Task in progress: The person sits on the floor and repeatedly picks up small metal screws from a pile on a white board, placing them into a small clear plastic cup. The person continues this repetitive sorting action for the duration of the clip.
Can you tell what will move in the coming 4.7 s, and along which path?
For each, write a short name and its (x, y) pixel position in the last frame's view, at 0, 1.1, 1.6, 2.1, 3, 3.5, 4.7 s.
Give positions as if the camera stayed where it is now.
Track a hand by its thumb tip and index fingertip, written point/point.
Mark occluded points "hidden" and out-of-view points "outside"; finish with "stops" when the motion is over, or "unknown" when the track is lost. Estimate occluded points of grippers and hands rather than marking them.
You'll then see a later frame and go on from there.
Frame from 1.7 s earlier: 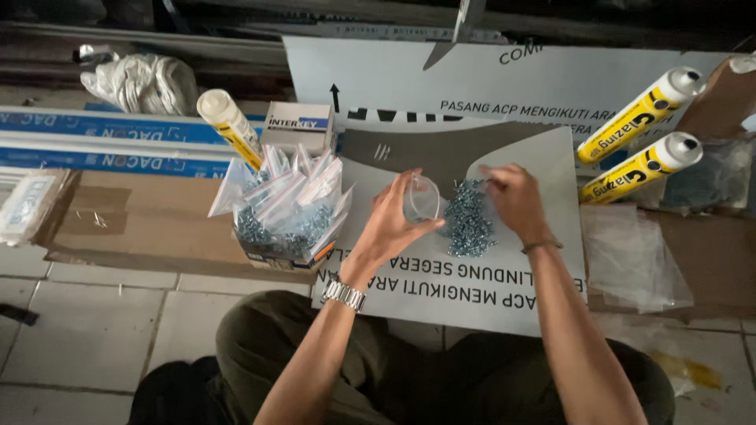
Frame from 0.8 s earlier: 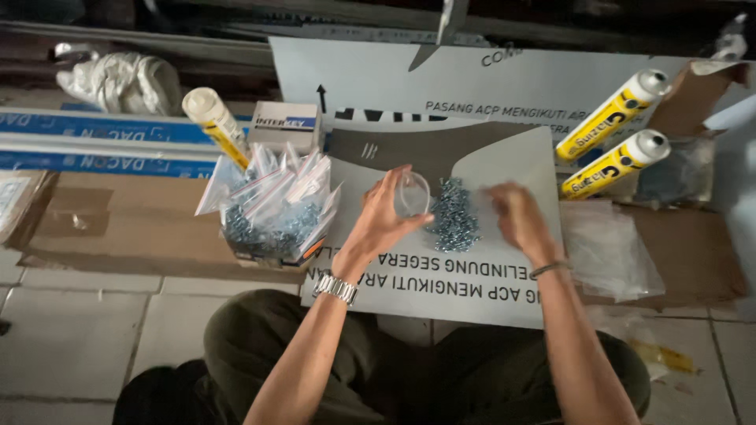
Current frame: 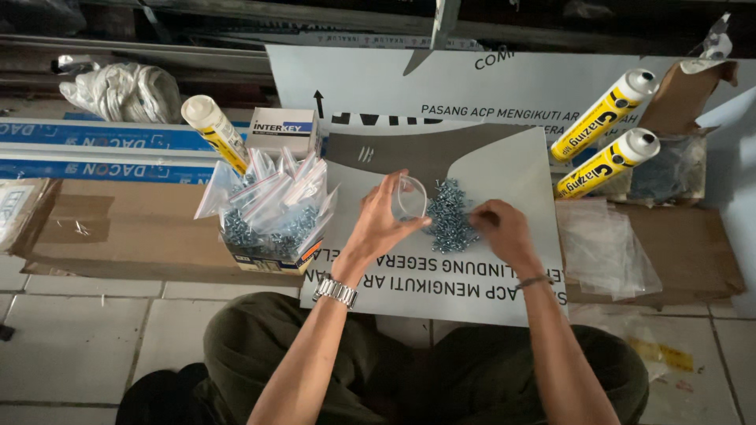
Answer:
right hand: (471, 220)/(472, 217) (474, 209)/(473, 204) (474, 208)/(474, 202) (493, 208)/(485, 196) (423, 197)/(417, 188) (470, 205)/(471, 195) (475, 234)/(475, 228)

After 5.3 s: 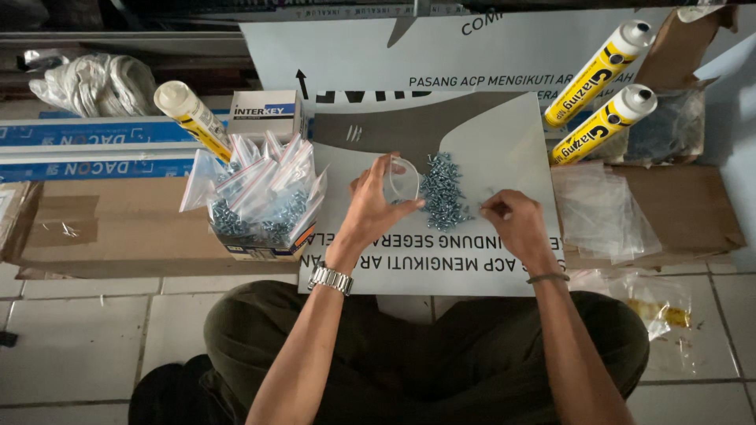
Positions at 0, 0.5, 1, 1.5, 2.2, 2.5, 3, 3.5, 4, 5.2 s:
right hand: (485, 212)/(485, 205) (485, 204)/(482, 200) (420, 172)/(414, 168) (464, 228)/(469, 221) (490, 193)/(491, 190) (440, 168)/(443, 164) (478, 213)/(474, 205) (470, 213)/(471, 211) (441, 168)/(444, 172) (463, 197)/(462, 191)

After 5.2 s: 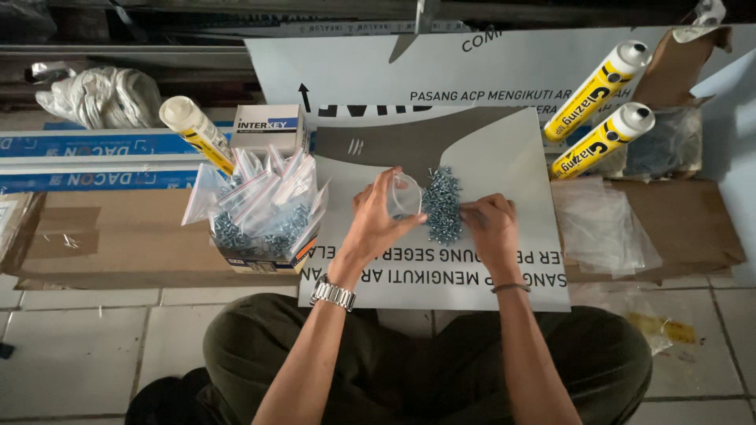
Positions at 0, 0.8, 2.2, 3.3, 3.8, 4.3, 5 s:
right hand: (464, 210)/(463, 204) (456, 217)/(461, 215) (454, 240)/(455, 230) (428, 191)/(420, 183) (462, 233)/(461, 233) (433, 194)/(435, 193) (454, 238)/(456, 226)

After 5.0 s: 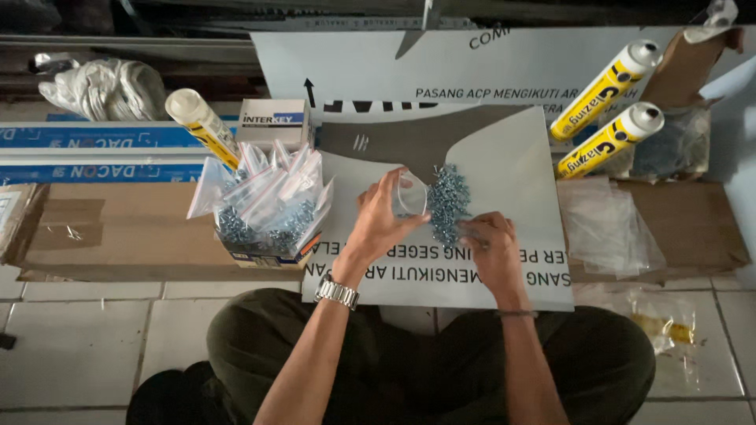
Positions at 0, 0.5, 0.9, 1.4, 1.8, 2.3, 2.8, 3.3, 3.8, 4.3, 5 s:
right hand: (460, 236)/(462, 223) (462, 232)/(464, 228) (472, 234)/(474, 231) (449, 193)/(452, 188) (471, 211)/(474, 208) (476, 213)/(473, 211) (484, 197)/(484, 196) (419, 205)/(414, 201) (454, 238)/(459, 234) (475, 232)/(479, 226) (413, 193)/(410, 187)

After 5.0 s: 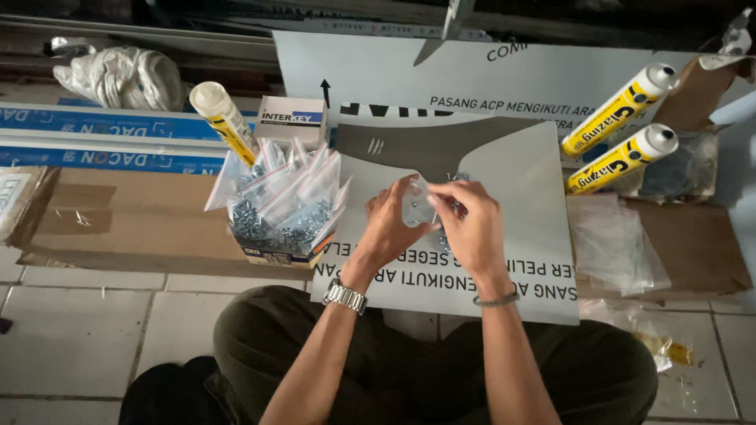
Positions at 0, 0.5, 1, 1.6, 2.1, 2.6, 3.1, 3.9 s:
small clear plastic zip bag: (416, 203) (415, 205) (418, 206) (419, 206) (421, 202) (421, 196) (417, 195) (429, 189)
left hand: (434, 230)/(416, 176) (435, 228)/(411, 176) (436, 228)/(414, 179) (436, 228)/(415, 179) (438, 225)/(419, 175) (438, 221)/(417, 172) (433, 220)/(413, 172) (449, 214)/(429, 175)
right hand: (431, 199)/(429, 192) (463, 251)/(466, 243) (474, 254)/(466, 247) (456, 245)/(461, 242) (484, 196)/(485, 195) (473, 176)/(466, 167) (469, 193)/(471, 192) (468, 165)/(465, 160)

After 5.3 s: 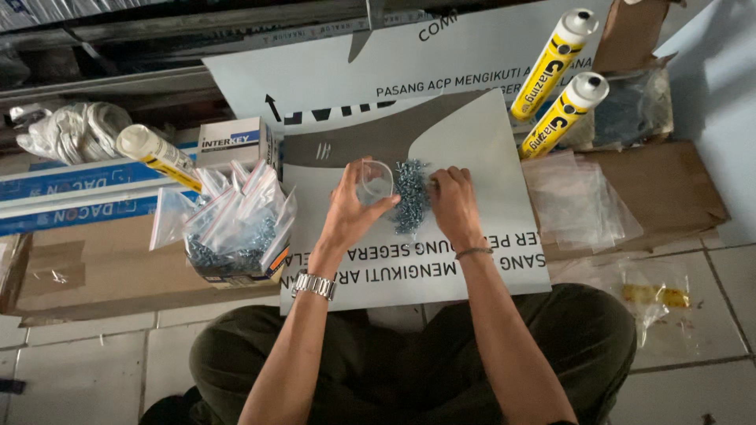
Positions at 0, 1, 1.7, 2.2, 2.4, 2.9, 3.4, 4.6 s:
right hand: (430, 184)/(432, 183) (437, 164)/(435, 157) (441, 192)/(438, 173) (438, 196)/(436, 192) (436, 198)/(436, 193) (427, 173)/(424, 155) (439, 175)/(438, 176) (381, 182)/(379, 179)

